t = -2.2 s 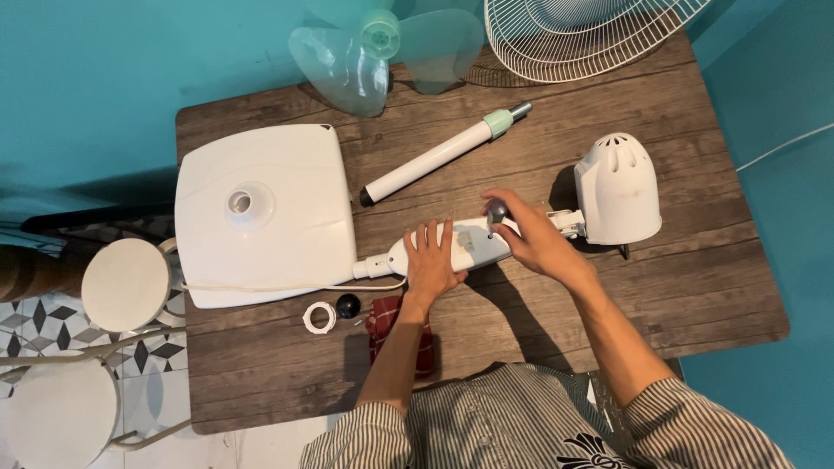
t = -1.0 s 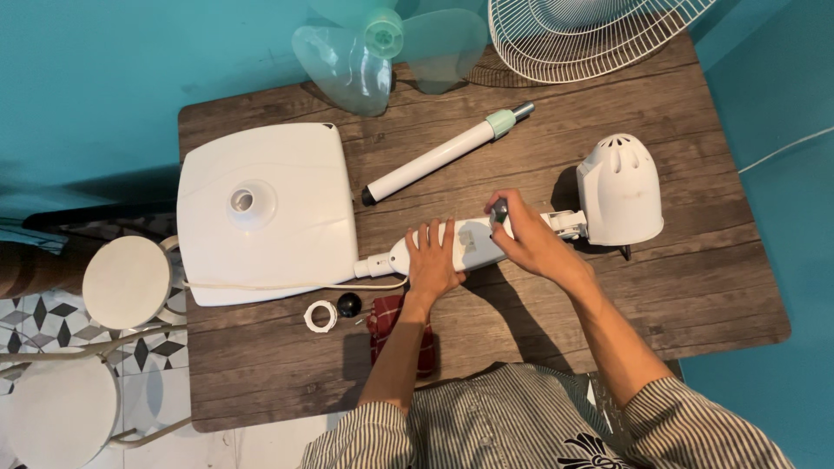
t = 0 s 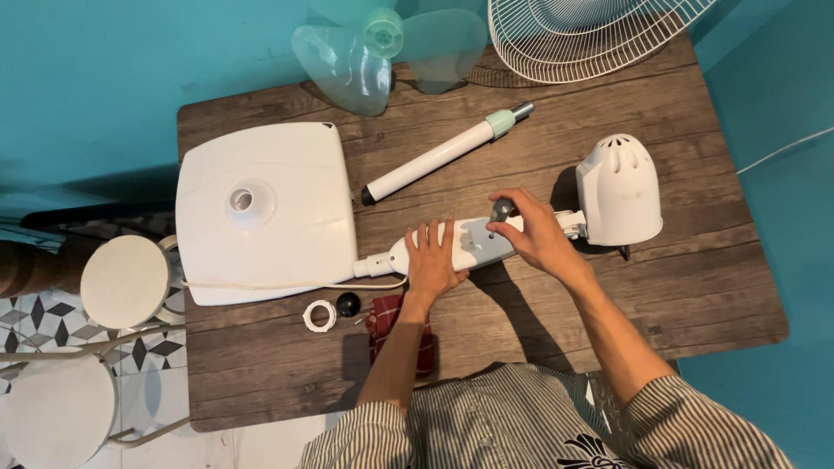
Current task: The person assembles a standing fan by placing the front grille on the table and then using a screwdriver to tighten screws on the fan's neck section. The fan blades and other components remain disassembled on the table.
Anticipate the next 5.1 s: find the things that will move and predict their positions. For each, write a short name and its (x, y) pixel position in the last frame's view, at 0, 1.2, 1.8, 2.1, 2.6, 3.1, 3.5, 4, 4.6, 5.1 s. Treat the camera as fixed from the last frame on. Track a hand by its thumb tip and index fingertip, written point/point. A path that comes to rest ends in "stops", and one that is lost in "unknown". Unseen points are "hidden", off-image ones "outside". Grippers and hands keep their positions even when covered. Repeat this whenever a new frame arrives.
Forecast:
green-handled screwdriver: (499, 214) (498, 213) (500, 211) (499, 212) (497, 210) (501, 208) (502, 211) (504, 210) (538, 199) (550, 226)
right hand: (487, 227)/(492, 199) (492, 227)/(488, 200) (490, 223)/(492, 197) (492, 223)/(492, 202) (490, 224)/(490, 196) (490, 220)/(493, 194) (495, 224)/(495, 203) (496, 222)/(495, 205) (550, 196)/(564, 178) (591, 225)/(586, 226)

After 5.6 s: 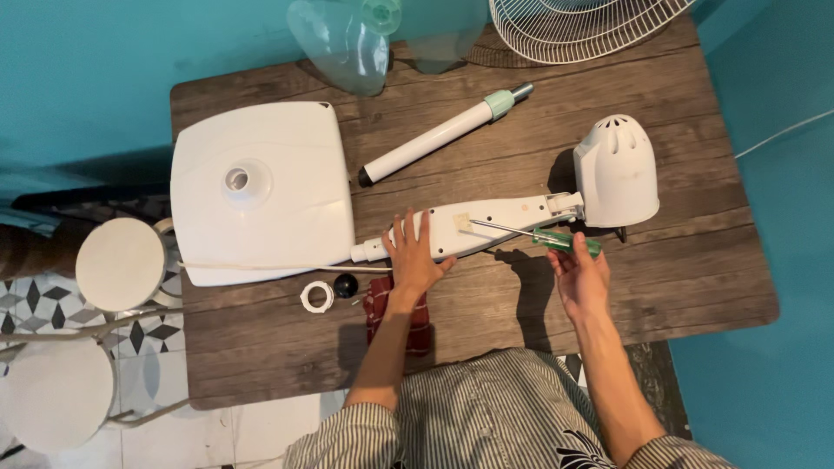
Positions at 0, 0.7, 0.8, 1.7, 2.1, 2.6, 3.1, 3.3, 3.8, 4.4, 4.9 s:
green-handled screwdriver: (540, 236) (524, 246) (523, 246) (512, 254) (510, 253) (495, 254) (482, 261) (474, 258) (458, 250) (449, 249) (448, 248)
left hand: (454, 263)/(425, 211) (447, 270)/(410, 214) (445, 271)/(409, 213) (438, 274)/(420, 217) (439, 273)/(421, 218) (438, 268)/(420, 220) (437, 269)/(421, 223) (438, 269)/(421, 222) (425, 266)/(419, 219) stops
right hand: (581, 237)/(574, 240) (560, 242)/(553, 241) (559, 243)/(553, 241) (544, 255)/(544, 251) (540, 253)/(543, 248) (506, 258)/(516, 245) (480, 266)/(489, 250) (469, 265)/(478, 247) (441, 259)/(465, 253) (433, 253)/(461, 250) (440, 266)/(449, 242)

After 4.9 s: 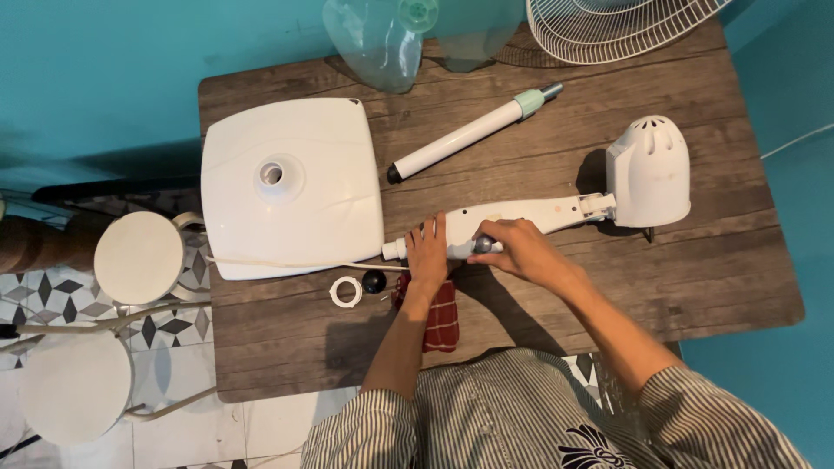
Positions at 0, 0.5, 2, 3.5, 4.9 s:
green-handled screwdriver: (481, 245) (480, 233) stops
right hand: (472, 263)/(481, 240) (473, 246)/(471, 219) (464, 243)/(472, 222) (467, 247)/(469, 219) (473, 244)/(466, 226)

